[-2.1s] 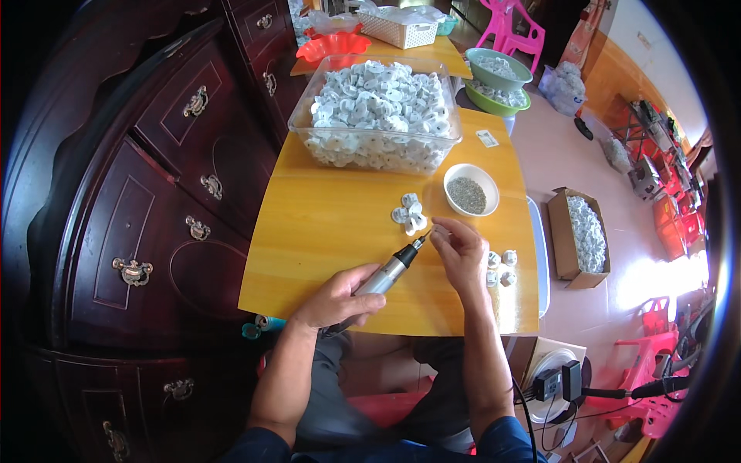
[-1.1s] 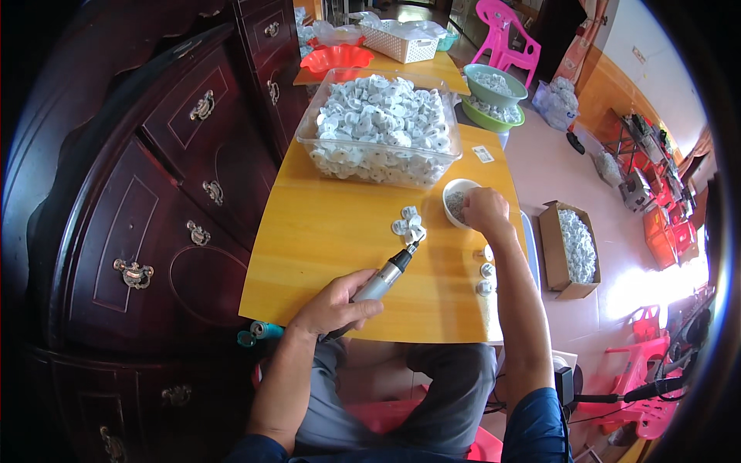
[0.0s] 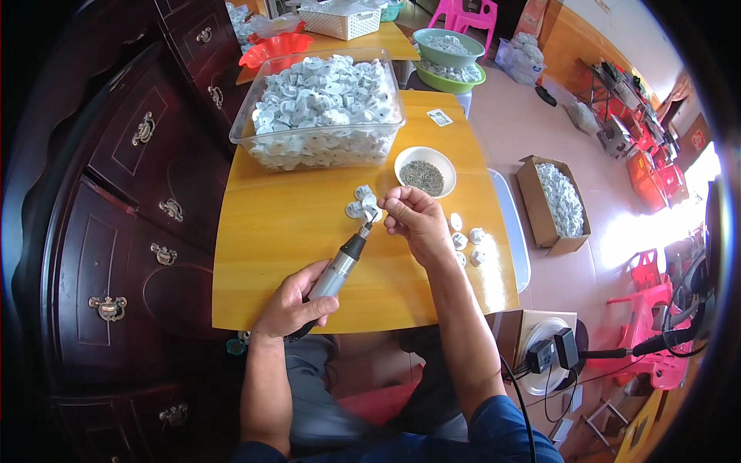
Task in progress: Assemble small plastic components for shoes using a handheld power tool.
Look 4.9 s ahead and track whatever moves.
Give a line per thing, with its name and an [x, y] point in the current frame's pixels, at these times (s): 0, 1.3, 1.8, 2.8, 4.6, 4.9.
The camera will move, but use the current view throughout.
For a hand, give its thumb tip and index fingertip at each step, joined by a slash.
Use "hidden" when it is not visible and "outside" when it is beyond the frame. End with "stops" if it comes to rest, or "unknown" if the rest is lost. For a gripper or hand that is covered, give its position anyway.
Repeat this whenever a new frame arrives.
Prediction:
silver and black electric screwdriver: [332, 278] [333, 277] [318, 266] [330, 276] stops
left hand: [341, 302]/[346, 269] [342, 302]/[347, 269] [330, 288]/[334, 260] [341, 298]/[345, 269] [343, 292]/[350, 272] [343, 290]/[351, 277]
right hand: [391, 199]/[389, 199] [380, 208]/[380, 204] [371, 221]/[377, 202] [377, 214]/[377, 202] [376, 220]/[377, 210] [375, 223]/[376, 212]

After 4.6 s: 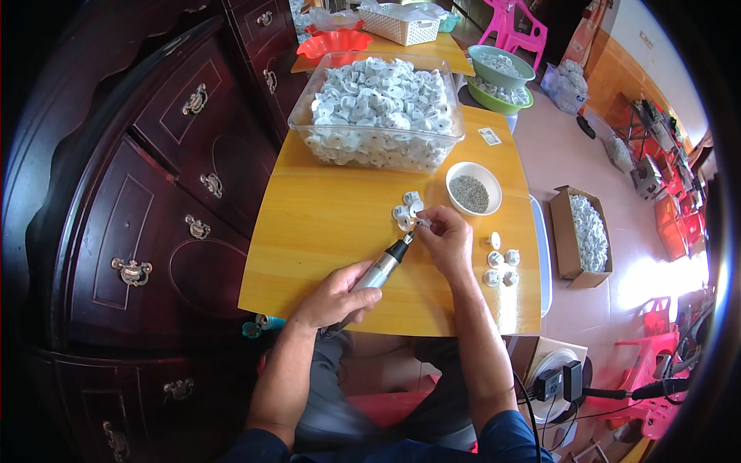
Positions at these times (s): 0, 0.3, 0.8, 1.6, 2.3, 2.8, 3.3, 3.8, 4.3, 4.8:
small white plastic disc: [423, 222] [422, 224] [454, 243] [490, 247] stops
left hand: [381, 292]/[388, 274] [381, 290]/[389, 278] [381, 292]/[390, 278] [381, 294]/[387, 277] [384, 292]/[393, 271] [387, 294]/[396, 269] [391, 306]/[399, 273] [389, 303]/[398, 277] [376, 289]/[383, 263] [373, 289]/[379, 267]
right hand: [419, 227]/[422, 217] [417, 229]/[420, 219] [451, 244]/[452, 237] [464, 190]/[465, 186] [471, 184]/[472, 182] [481, 174]/[482, 171] [452, 219]/[449, 217] [444, 221]/[444, 217] [420, 219]/[423, 208] [414, 224]/[418, 210]

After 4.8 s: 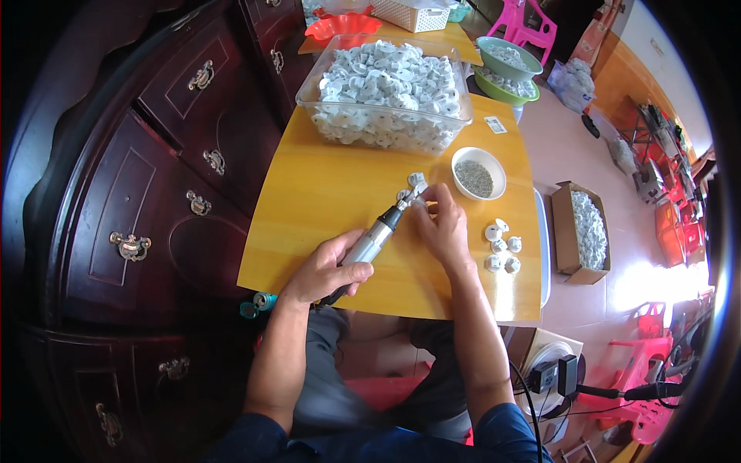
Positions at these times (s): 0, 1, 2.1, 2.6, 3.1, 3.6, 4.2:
silver and black electric screwdriver: [367, 247] [379, 252] [379, 255] [383, 256] [381, 251] stops
small white plastic disc: [418, 201] [435, 200] [437, 203] [436, 208] [479, 237] stops
left hand: [375, 268]/[382, 247] [387, 272]/[393, 249] [389, 271]/[395, 252] [389, 270]/[399, 250] [387, 269]/[396, 245] [384, 267]/[390, 252] [386, 267]/[392, 253]
right hand: [418, 206]/[422, 193] [431, 203]/[430, 193] [430, 206]/[431, 197] [430, 209]/[430, 202] [486, 224]/[486, 214] [468, 177]/[467, 174] [471, 173]/[473, 169]

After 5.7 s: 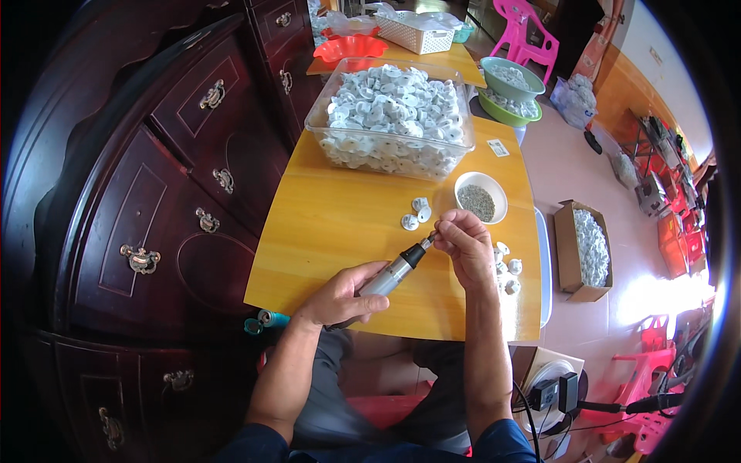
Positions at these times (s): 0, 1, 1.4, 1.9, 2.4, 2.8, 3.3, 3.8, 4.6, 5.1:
silver and black electric screwdriver: [387, 279] [379, 273] [369, 263] [377, 270] stops
small white plastic disc: [424, 214] [424, 214] [424, 215] [430, 217] [429, 216] [429, 218] [428, 220] [428, 225] [489, 244] [489, 244]
left hand: [391, 301]/[401, 270] [385, 296]/[395, 269] [376, 279]/[385, 261] [384, 291]/[388, 274] [387, 289]/[391, 273] unknown
right hand: [444, 223]/[445, 219] [435, 215]/[432, 208] [427, 226]/[427, 206] [426, 219]/[426, 208] [426, 219]/[426, 208] [424, 221]/[424, 208] [423, 225]/[425, 213] [423, 227]/[423, 217] [504, 219]/[504, 214] [473, 205]/[477, 203]

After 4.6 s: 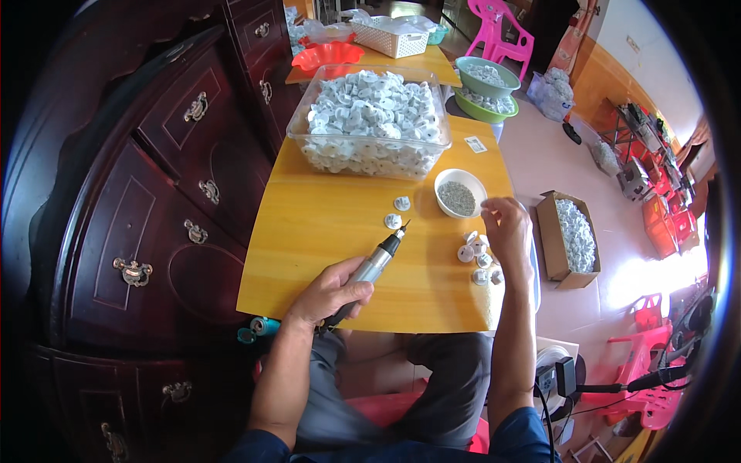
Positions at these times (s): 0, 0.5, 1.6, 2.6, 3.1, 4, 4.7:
small white plastic disc: [393, 221] [393, 221] [393, 221] [393, 221] [393, 221] [414, 218] [417, 215]
left hand: [372, 285]/[382, 271] [370, 286]/[377, 271] [373, 294]/[382, 268] [376, 294]/[384, 267] [377, 296]/[376, 253] [372, 292]/[368, 254] [378, 292]/[374, 257]
right hand: [486, 213]/[485, 208] [455, 202]/[459, 200] [431, 209]/[428, 210] [423, 212]/[423, 209] [411, 211]/[408, 203] [412, 221]/[411, 214] [413, 214]/[410, 209]

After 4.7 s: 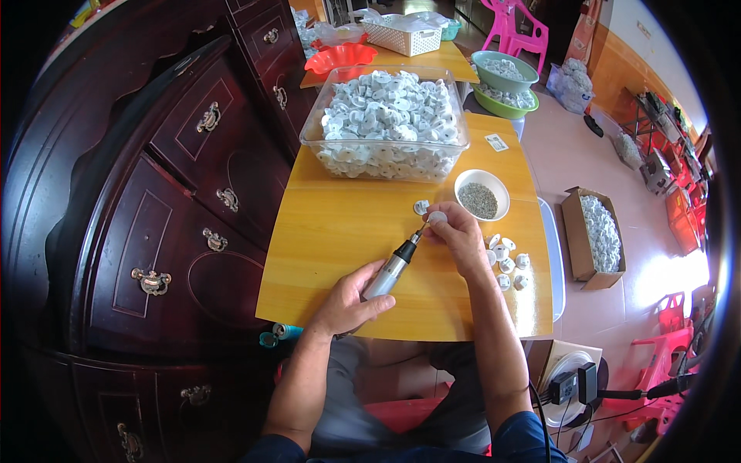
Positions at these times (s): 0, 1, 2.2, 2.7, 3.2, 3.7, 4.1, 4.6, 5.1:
silver and black electric screwdriver: [386, 278] [388, 277] [386, 275] [384, 274] [387, 275] [391, 286] [387, 290] [383, 278] [373, 269]
small white plastic disc: [437, 219] [434, 220] [474, 242] [485, 246] stops
left hand: [396, 300]/[393, 262] [397, 298]/[396, 265] [394, 293]/[400, 270] [392, 292]/[398, 268] [396, 296]/[401, 270] [397, 311]/[405, 272] [391, 315]/[400, 275] [389, 303]/[395, 265] [382, 291]/[388, 260]
right hand: [433, 218]/[430, 212] [428, 223]/[425, 215] [474, 243]/[469, 235] [478, 196]/[479, 195] [481, 194]/[483, 191] [448, 227]/[448, 226] [443, 238]/[444, 233] [434, 213]/[430, 198] [422, 219]/[424, 205]

